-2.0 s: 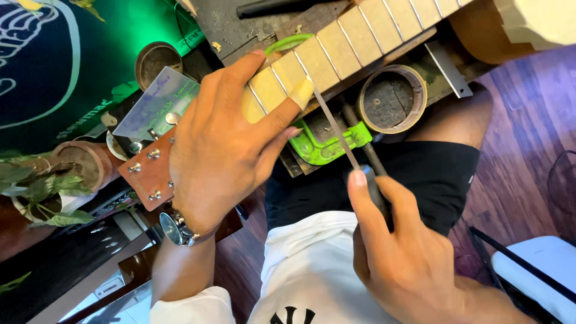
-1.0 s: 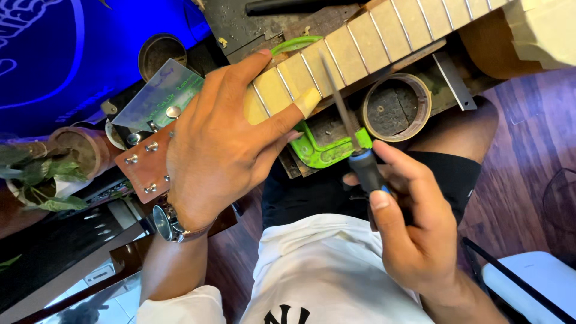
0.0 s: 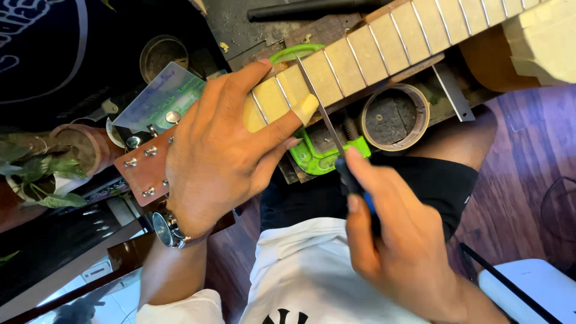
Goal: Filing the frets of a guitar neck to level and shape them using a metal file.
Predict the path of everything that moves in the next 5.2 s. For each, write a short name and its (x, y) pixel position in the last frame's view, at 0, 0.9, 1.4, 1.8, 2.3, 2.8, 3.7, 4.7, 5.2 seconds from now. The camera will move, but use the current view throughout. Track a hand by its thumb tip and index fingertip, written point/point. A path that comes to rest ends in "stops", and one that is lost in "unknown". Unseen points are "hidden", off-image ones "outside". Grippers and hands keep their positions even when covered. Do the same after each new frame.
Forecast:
metal file with black and blue handle: (338, 146) (318, 101) (338, 140) (339, 147) (355, 185) (337, 143) (353, 177) (344, 174) (336, 151)
acoustic guitar with masking-taped fretboard: (382, 47) (384, 47) (383, 47) (383, 48) (382, 52) (379, 41) (384, 45) (385, 55) (387, 60)
left hand: (294, 133)/(305, 108) (292, 133)/(297, 106) (291, 137)/(290, 109) (290, 134)/(301, 116) (292, 133)/(303, 120) (292, 132)/(303, 119) (294, 133)/(296, 124) (292, 133)/(299, 116) (292, 132)/(299, 115)
right hand: (359, 198)/(354, 154) (347, 154)/(337, 109) (362, 197)/(352, 146) (368, 202)/(359, 152) (377, 224)/(372, 178) (364, 195)/(356, 150) (376, 218)/(368, 178) (360, 222)/(360, 185) (351, 196)/(353, 159)

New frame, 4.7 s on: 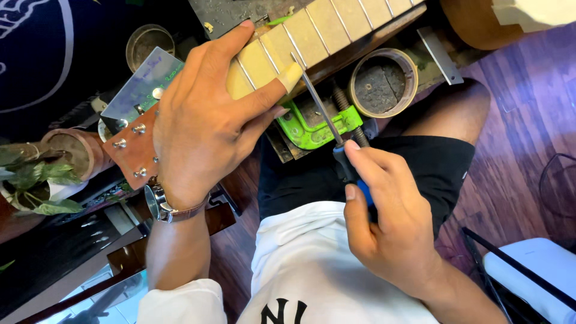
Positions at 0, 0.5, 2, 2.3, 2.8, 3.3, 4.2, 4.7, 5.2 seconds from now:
metal file with black and blue handle: (337, 138) (326, 112) (331, 115) (343, 144) (308, 73) (312, 93) (343, 136) (377, 86) (350, 124)
acoustic guitar with masking-taped fretboard: (367, 9) (370, 13) (365, 6) (372, 2) outside (366, 4) (361, 1) outside (370, 7)
left hand: (282, 100)/(287, 80) (282, 100)/(287, 79) (282, 105)/(283, 80) (282, 105)/(281, 73) (282, 103)/(276, 66) (283, 103)/(280, 73) (281, 105)/(295, 73) (285, 106)/(276, 51) (276, 100)/(284, 88)
right hand: (357, 186)/(353, 146) (345, 159)/(344, 118) (342, 169)/(330, 125) (353, 192)/(341, 144) (327, 144)/(320, 88) (338, 146)/(314, 107) (357, 191)/(345, 143) (395, 147)/(409, 99) (378, 165)/(375, 123)

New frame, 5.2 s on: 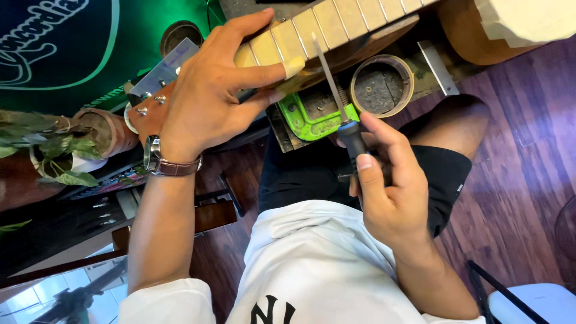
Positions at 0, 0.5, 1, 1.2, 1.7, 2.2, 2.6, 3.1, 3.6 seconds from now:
metal file with black and blue handle: (343, 115) (326, 106) (317, 73) (342, 86) (335, 113) (321, 92) (314, 73) (329, 103) (337, 126)
acoustic guitar with masking-taped fretboard: (367, 13) (367, 12) (363, 12) (364, 13) (366, 18) (363, 13) (361, 9) (361, 3) (360, 4)
left hand: (280, 88)/(287, 77) (285, 88)/(289, 77) (285, 90)/(286, 78) (285, 92)/(280, 62) (287, 90)/(289, 77) (287, 85)/(287, 71) (285, 89)/(287, 74) (284, 86)/(294, 69) (281, 86)/(290, 75)
right hand: (365, 155)/(366, 118) (340, 151)/(336, 115) (333, 127)/(333, 84) (361, 134)/(363, 95) (353, 156)/(351, 118) (336, 141)/(332, 98) (337, 127)/(331, 82) (353, 147)/(349, 103) (360, 164)/(356, 124)

